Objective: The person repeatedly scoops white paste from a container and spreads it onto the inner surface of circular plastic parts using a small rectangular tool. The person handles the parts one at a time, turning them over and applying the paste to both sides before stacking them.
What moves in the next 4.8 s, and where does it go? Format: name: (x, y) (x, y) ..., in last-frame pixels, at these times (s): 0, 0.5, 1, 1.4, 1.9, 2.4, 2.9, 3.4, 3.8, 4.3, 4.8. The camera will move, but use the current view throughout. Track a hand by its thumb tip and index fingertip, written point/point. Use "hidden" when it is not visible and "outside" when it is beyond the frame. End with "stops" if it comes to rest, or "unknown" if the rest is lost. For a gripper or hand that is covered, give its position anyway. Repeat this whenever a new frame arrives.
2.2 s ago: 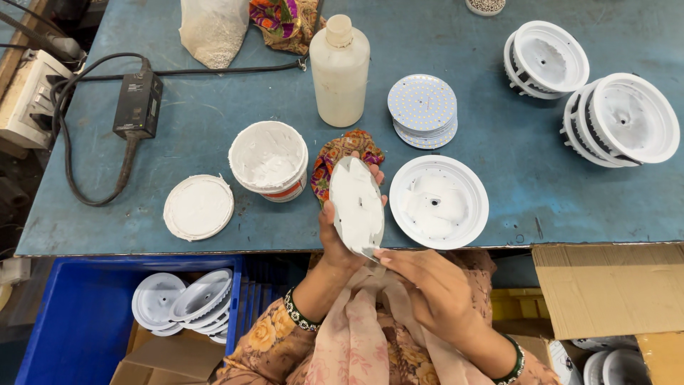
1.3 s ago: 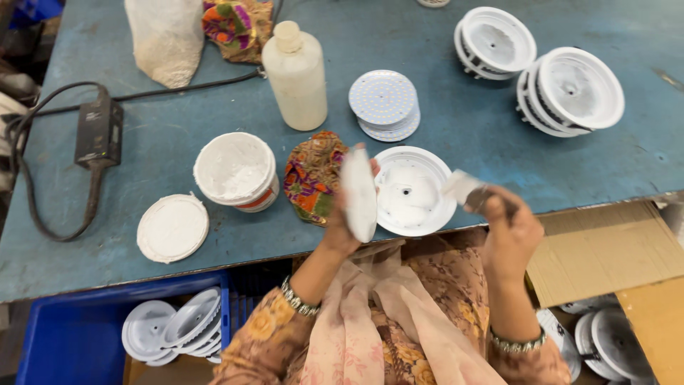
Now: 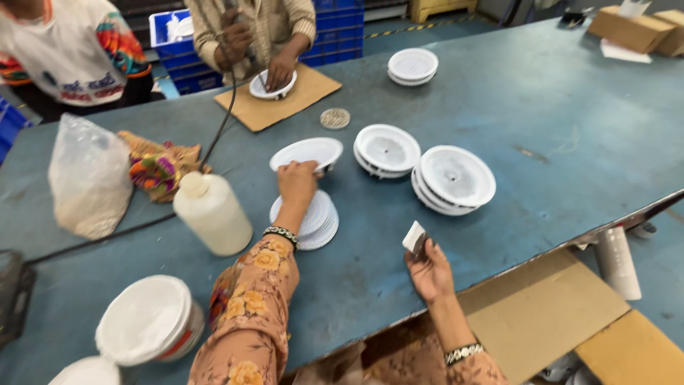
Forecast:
small metal scraper: (416, 240) (414, 242) (427, 248) (382, 285) (359, 286) (342, 284) (350, 286) (364, 301) (358, 324) (368, 298) (366, 302)
round LED board: (307, 154) (273, 155) stops
white round lamp housing: (307, 156) (271, 160) stops
white round lamp housing: (387, 148) (389, 144) (354, 246) (337, 313) (344, 310) (336, 307) stops
left hand: (320, 170)/(320, 164) (382, 167)/(385, 161) (339, 288)/(349, 278) (312, 287)/(297, 265) (333, 277)/(341, 276) (327, 274)/(338, 270) stops
right hand: (431, 241)/(426, 238) (429, 239)/(422, 235) (443, 252)/(438, 247) (402, 280)/(393, 277) (360, 288)/(358, 278) (352, 297)/(343, 284) (366, 293)/(354, 282) (384, 321)/(368, 304) (370, 354)/(356, 332) (380, 307)/(371, 295) (381, 314)/(371, 303)

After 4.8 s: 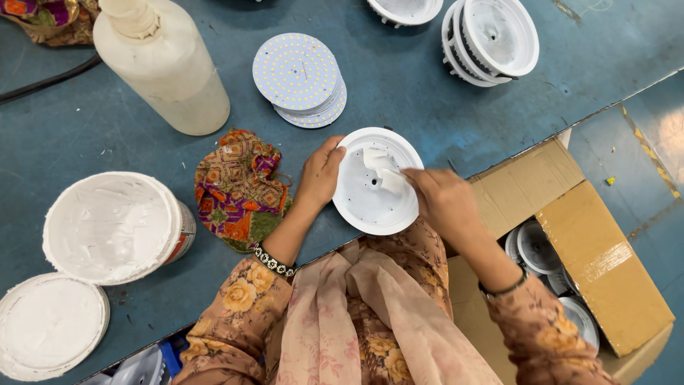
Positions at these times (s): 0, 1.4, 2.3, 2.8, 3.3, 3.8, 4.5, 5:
small metal scraper: (398, 174) (398, 188) (365, 149) (366, 188) (351, 190) (360, 192) (361, 180) (408, 157)
white round lamp housing: (376, 181) (378, 178) (377, 174) (377, 172) (375, 171) (375, 168) (373, 169) (369, 153)
left hand: (341, 148)/(348, 141) (341, 145)/(348, 138) (339, 141)/(347, 133) (336, 141)/(343, 133) (333, 139)/(340, 130) (331, 138)/(339, 131) (333, 139)/(340, 131) (340, 164)/(321, 144)
right hand: (414, 187)/(405, 175) (414, 197)/(398, 184) (379, 155)/(371, 147) (387, 197)/(365, 182) (376, 205)/(353, 190) (391, 213)/(359, 204) (387, 190)/(360, 186) (423, 165)/(414, 151)

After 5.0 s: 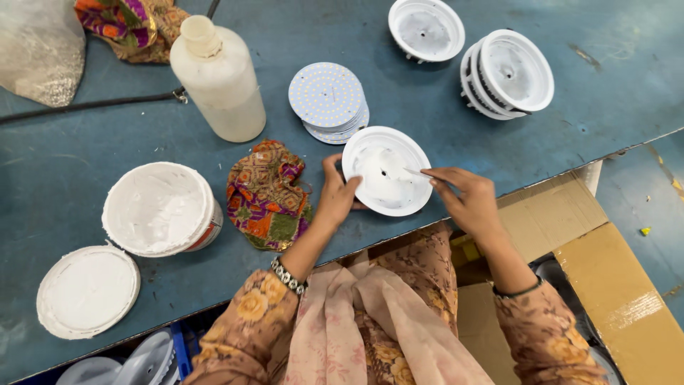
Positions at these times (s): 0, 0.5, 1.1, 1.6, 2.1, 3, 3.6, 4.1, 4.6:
small metal scraper: (421, 174) (403, 217) (466, 188) (475, 198) (293, 179) (162, 201) (155, 230) (185, 304) (214, 260)
white round lamp housing: (386, 171) (396, 183) stops
round LED board: (326, 94) (326, 94) (326, 94) (338, 85) (263, 316) (198, 273) (192, 292) (214, 290) (205, 314)
left hand: (359, 178)/(343, 160) (384, 216)/(353, 192) (373, 113)/(345, 62) (370, 110)/(339, 44) (191, 325)/(265, 268) (121, 301)/(186, 234) (104, 321)/(183, 242) (145, 316)/(212, 254) (152, 373)/(206, 253)
right hand: (434, 183)/(426, 170) (426, 238)/(406, 217) (479, 191)/(476, 184) (491, 203)/(487, 199) (325, 186)/(305, 172) (160, 203)/(155, 199) (190, 223)/(160, 221) (244, 313)/(189, 317) (257, 262)/(229, 251)

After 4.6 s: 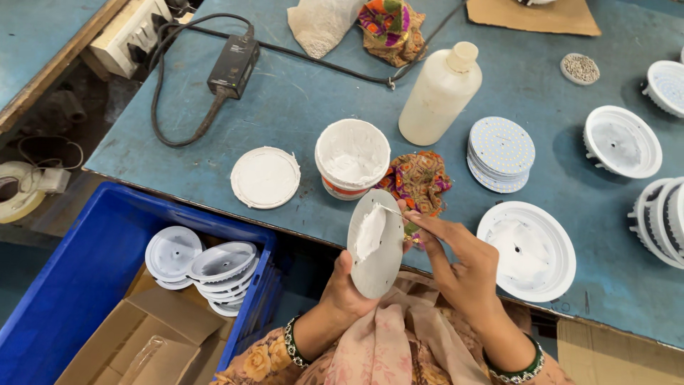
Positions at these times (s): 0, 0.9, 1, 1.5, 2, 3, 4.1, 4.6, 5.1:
small metal scraper: (400, 213) (439, 243) (435, 245) (429, 254) (430, 226) (450, 246) stops
round LED board: (375, 244) (407, 270) (405, 272) (402, 261) (391, 256) (408, 260) (417, 277) (413, 275) (411, 268)
left hand: (339, 254)/(386, 207) (417, 353)/(401, 211) (416, 352)/(397, 211) (419, 335)/(392, 204) (361, 288)/(405, 229) (406, 315)/(411, 213) (423, 355)/(414, 220) (423, 351)/(409, 224) (428, 333)/(403, 219)
right hand: (424, 234)/(418, 213) (451, 245)/(444, 231) (444, 249)/(437, 234) (434, 262)/(433, 243) (444, 258)/(447, 235) (460, 246)/(454, 235) (462, 249)/(454, 240) (452, 253)/(445, 242) (453, 251)/(445, 235)

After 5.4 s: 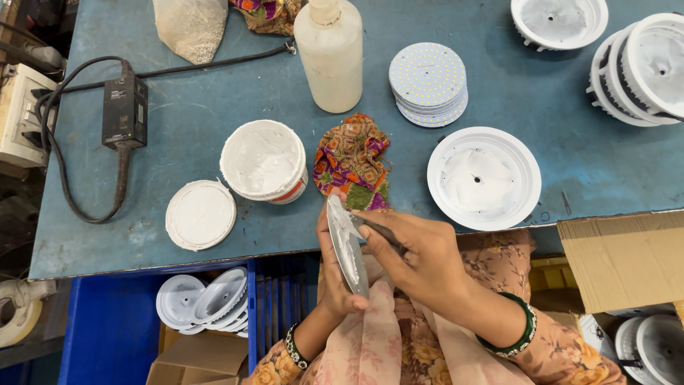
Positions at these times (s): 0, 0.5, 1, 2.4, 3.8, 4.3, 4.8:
small metal scraper: (369, 228) (364, 236) (350, 238) (329, 205) (338, 188) (289, 213) (331, 220)
round LED board: (347, 247) (337, 244) (333, 236) (329, 225) (318, 217) (316, 218) (304, 221)
left hand: (362, 305)/(328, 199) (336, 297)/(330, 198) (327, 279)/(326, 195) (282, 234)/(335, 193) (260, 206)/(329, 178) (263, 210)/(323, 181) (247, 220)/(303, 171)
right hand: (367, 233)/(361, 209) (359, 243)/(351, 218) (348, 246)/(335, 221) (356, 214)/(332, 196) (359, 189)/(343, 178) (336, 221)/(299, 207) (374, 230)/(348, 217)

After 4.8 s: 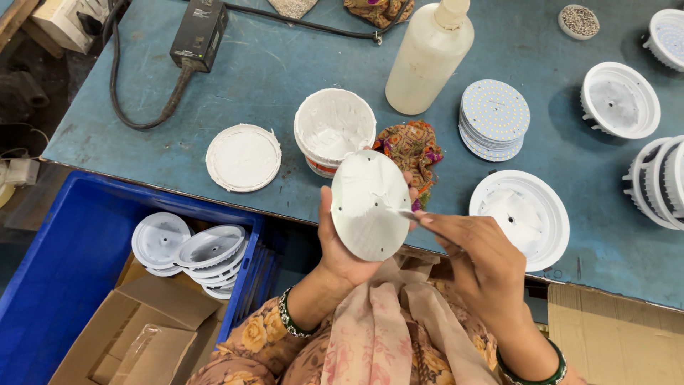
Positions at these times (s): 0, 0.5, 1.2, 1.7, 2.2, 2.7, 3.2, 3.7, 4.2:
small metal scraper: (406, 214) (414, 207) (424, 209) (428, 215) (443, 223) (437, 230) (433, 235) (451, 209) (435, 204)
round LED board: (371, 205) (382, 210) (387, 207) (398, 198) (416, 200) (404, 193) (392, 187) (404, 194) (413, 200)
left hand: (320, 186)/(383, 158) (339, 199)/(382, 156) (344, 194)/(392, 163) (377, 198)/(395, 158) (421, 225)/(388, 146) (409, 215)/(374, 145) (399, 204)/(357, 142) (365, 170)/(412, 153) (379, 192)/(413, 152)
right hand: (444, 237)/(430, 217) (443, 231)/(434, 214) (451, 229)/(442, 212) (447, 227)/(440, 212) (451, 228)/(444, 215) (446, 237)/(439, 218) (444, 251)/(436, 228) (476, 229)/(470, 209) (452, 233)/(447, 212)

